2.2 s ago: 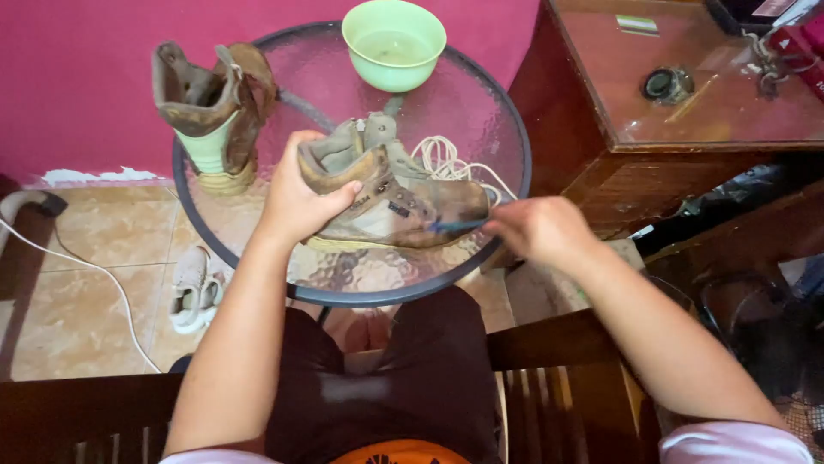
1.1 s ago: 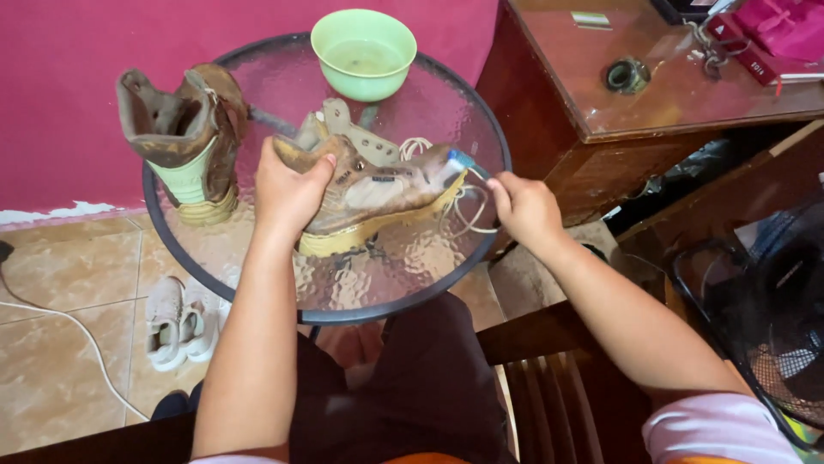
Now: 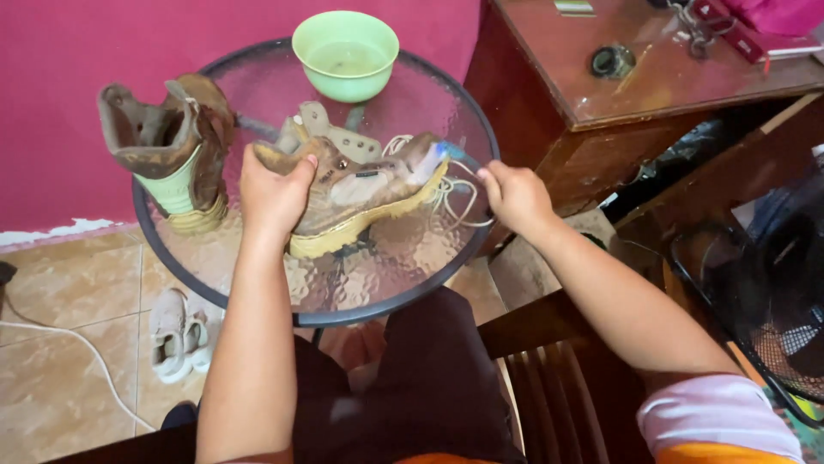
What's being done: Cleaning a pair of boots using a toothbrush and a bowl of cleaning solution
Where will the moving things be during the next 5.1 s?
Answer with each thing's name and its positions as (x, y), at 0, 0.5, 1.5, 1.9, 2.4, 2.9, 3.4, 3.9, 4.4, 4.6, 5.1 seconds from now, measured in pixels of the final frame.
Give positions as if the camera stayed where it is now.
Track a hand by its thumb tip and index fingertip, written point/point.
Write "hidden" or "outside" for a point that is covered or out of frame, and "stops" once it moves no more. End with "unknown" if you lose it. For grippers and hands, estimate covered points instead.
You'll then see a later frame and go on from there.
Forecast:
brown unlaced hiking boot: (348, 188) (352, 192) (363, 203) (362, 198) (364, 205) stops
blue toothbrush: (474, 168) (469, 172) (463, 199) (480, 170) (488, 171) (476, 189) (477, 191) (489, 174) (472, 216) (494, 168) (481, 192)
left hand: (315, 158)/(273, 144) (319, 163)/(278, 144) (335, 189)/(295, 167) (340, 197)/(301, 171) (333, 199)/(297, 171) (338, 202)/(297, 172) (336, 202)/(296, 174) (337, 205)/(299, 175) (331, 205)/(293, 173) stops
right hand: (480, 176)/(490, 185) (476, 177)/(487, 186) (471, 209)/(484, 214) (487, 179)/(497, 188) (495, 183)/(495, 186) (484, 195)/(493, 200) (486, 198)/(490, 202) (497, 180)/(501, 187) (474, 212)/(490, 217) (500, 177)/(511, 183) (482, 195)/(497, 200)

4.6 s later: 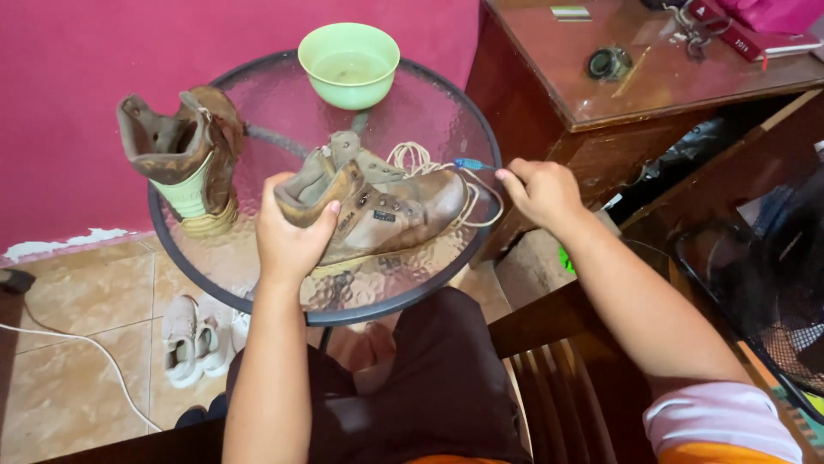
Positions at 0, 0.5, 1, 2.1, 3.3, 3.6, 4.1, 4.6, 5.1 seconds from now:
brown unlaced hiking boot: (366, 210) (366, 210) (361, 210) (350, 195) (350, 190) (347, 188) (348, 190) (353, 195) (355, 190)
blue toothbrush: (494, 169) (482, 193) (485, 181) (453, 210) (442, 204) (445, 200) (469, 164) (460, 190) (469, 178)
left hand: (335, 207)/(298, 178) (335, 207)/(300, 178) (327, 203)/(293, 178) (315, 165)/(277, 148) (305, 164)/(271, 151) (304, 165)/(270, 150) (308, 166)/(274, 151) (319, 165)/(288, 148) (321, 160)/(291, 141)
right hand: (500, 178)/(512, 184) (483, 196)/(498, 200) (489, 187)/(500, 196) (462, 212)/(475, 220) (447, 212)/(460, 219) (451, 210)/(465, 216) (472, 181)/(485, 190) (469, 204)/(481, 209) (477, 190)/(482, 198)

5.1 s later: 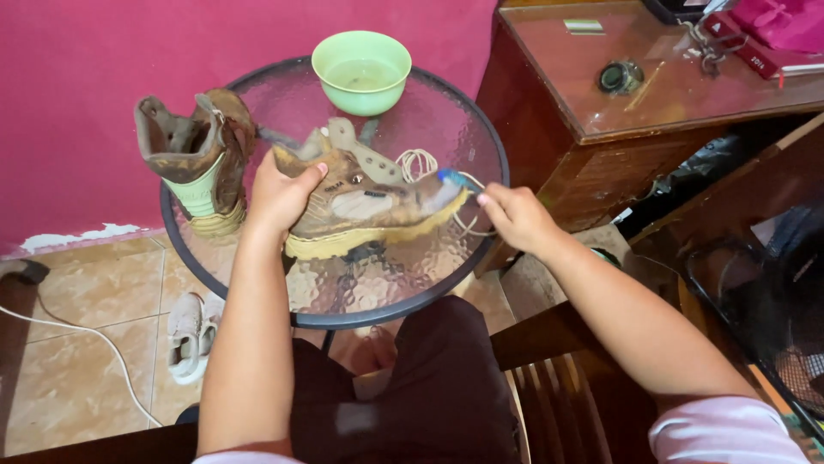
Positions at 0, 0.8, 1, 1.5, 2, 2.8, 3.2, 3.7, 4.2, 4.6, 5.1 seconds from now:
brown unlaced hiking boot: (360, 197) (374, 221) (379, 225) (358, 205) (362, 195) (357, 194) (358, 195) (365, 191) stops
blue toothbrush: (475, 188) (474, 194) (482, 187) (495, 228) (473, 257) (472, 259) (472, 253) (470, 239) (443, 268) (449, 249) (457, 224)
left hand: (328, 167)/(300, 147) (335, 219)/(282, 159) (377, 257)/(343, 225) (435, 279)/(438, 219) (428, 288)/(434, 229) (419, 289)/(426, 227) (419, 289)/(427, 231) (439, 294)/(428, 234) (432, 292)/(425, 240) (436, 290)/(415, 223) (428, 290)/(397, 215)
right hand: (483, 201)/(487, 209) (484, 203)/(474, 204) (493, 201)/(482, 203) (500, 229)/(490, 227) (478, 256)/(490, 251) (478, 259)/(488, 253) (475, 253)/(476, 245) (471, 240)/(463, 239) (443, 266)/(444, 265) (452, 251)/(450, 249) (460, 227)/(467, 228)

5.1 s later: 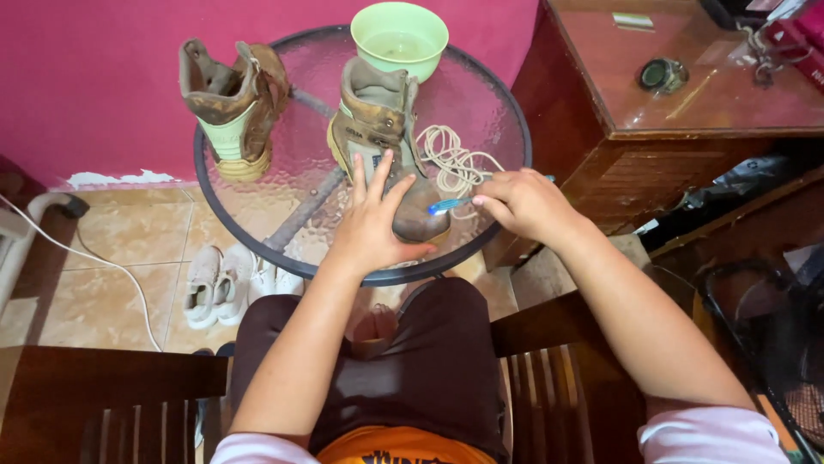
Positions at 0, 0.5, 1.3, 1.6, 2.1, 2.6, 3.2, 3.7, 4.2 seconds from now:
blue toothbrush: (472, 198) (466, 202) (465, 190) (453, 189) (459, 190) (457, 192) (472, 173) (467, 179) (468, 171)
left hand: (434, 257)/(414, 181) (431, 256)/(418, 185) (433, 253)/(417, 184) (437, 251)/(415, 185) (434, 251)/(415, 188) (432, 254)/(415, 185) (433, 254)/(411, 180) (423, 247)/(413, 180) (422, 244)/(411, 172)
right hand: (475, 202)/(482, 204) (467, 209)/(471, 212) (454, 168)/(478, 189) (449, 167)/(477, 184) (455, 165)/(483, 181) (451, 169)/(481, 184) (469, 152)/(489, 173) (461, 165)/(485, 181) (464, 149)/(481, 173)

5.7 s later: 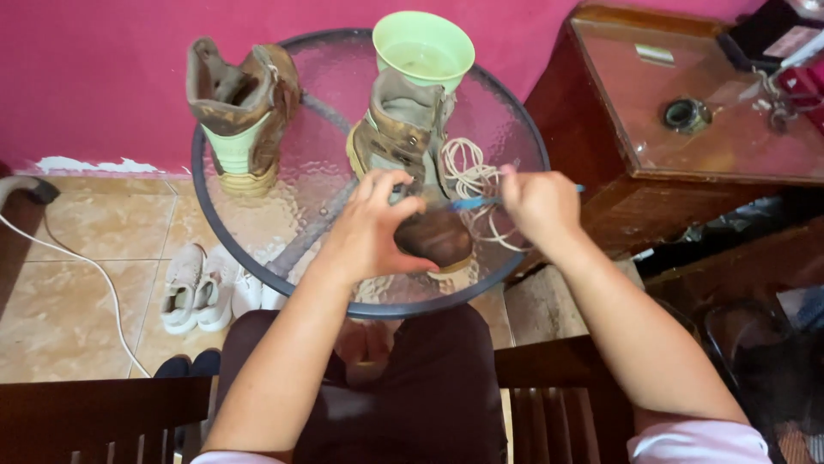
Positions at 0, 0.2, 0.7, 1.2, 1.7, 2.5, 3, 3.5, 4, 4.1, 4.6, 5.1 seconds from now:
brown unlaced hiking boot: (408, 168) (409, 168) (413, 164) (417, 164) (420, 165) (426, 171) stops
blue toothbrush: (505, 198) (492, 200) (478, 212) (465, 223) (472, 210) (444, 246) (468, 224) (443, 248) (472, 223) (473, 207) (468, 228) (435, 247)
left hand: (431, 270)/(421, 213) (438, 272)/(412, 210) (439, 283)/(429, 198) (436, 283)/(434, 206) (423, 285)/(430, 217) (404, 286)/(425, 221) (410, 285)/(423, 228) (414, 261)/(420, 225) (408, 295)/(419, 222) (408, 282)/(418, 221) (410, 276)/(413, 215) (410, 273)/(413, 207)
right hand: (501, 175)/(516, 204) (493, 180)/(509, 208) (470, 203)/(489, 213) (463, 200)/(473, 202) (475, 192)/(478, 197) (440, 222)/(457, 236) (468, 196)/(482, 215) (438, 223)/(453, 235) (463, 203)/(486, 224) (468, 202)/(486, 219) (476, 241)/(484, 242) (440, 267)/(457, 270)

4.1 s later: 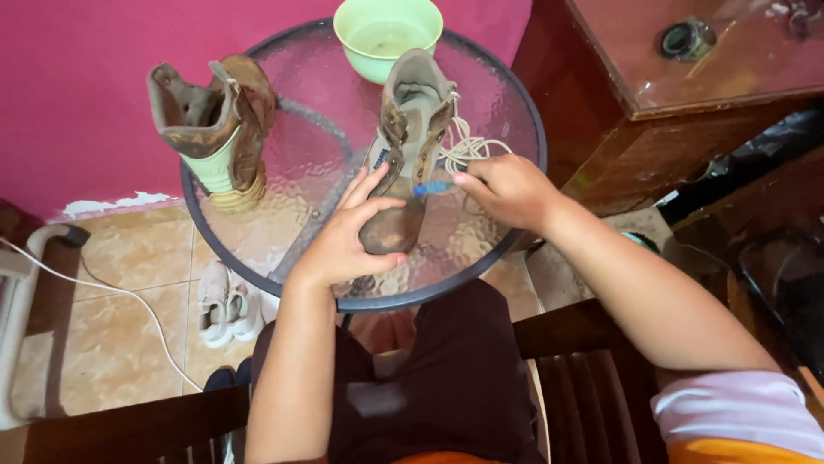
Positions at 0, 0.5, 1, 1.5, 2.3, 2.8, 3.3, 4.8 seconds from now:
brown unlaced hiking boot: (407, 152) (402, 151) (407, 153) (376, 136) (399, 148) (411, 154) (434, 164) (425, 163)
blue toothbrush: (461, 183) (461, 204) (429, 230) (421, 225) (453, 185) (444, 220) (446, 227) (450, 230)
left hand: (405, 269)/(405, 207) (406, 263)/(399, 202) (406, 260)/(398, 193) (370, 210)/(368, 177) (379, 227)/(383, 192) (391, 241)/(390, 196) (418, 275)/(412, 203) (427, 270)/(374, 213)
right hand: (454, 178)/(477, 192) (471, 216)/(480, 216) (436, 249)/(457, 248) (432, 251)/(447, 257) (460, 203)/(473, 201) (465, 235)/(463, 231) (452, 245)/(466, 249) (466, 239)/(471, 232)

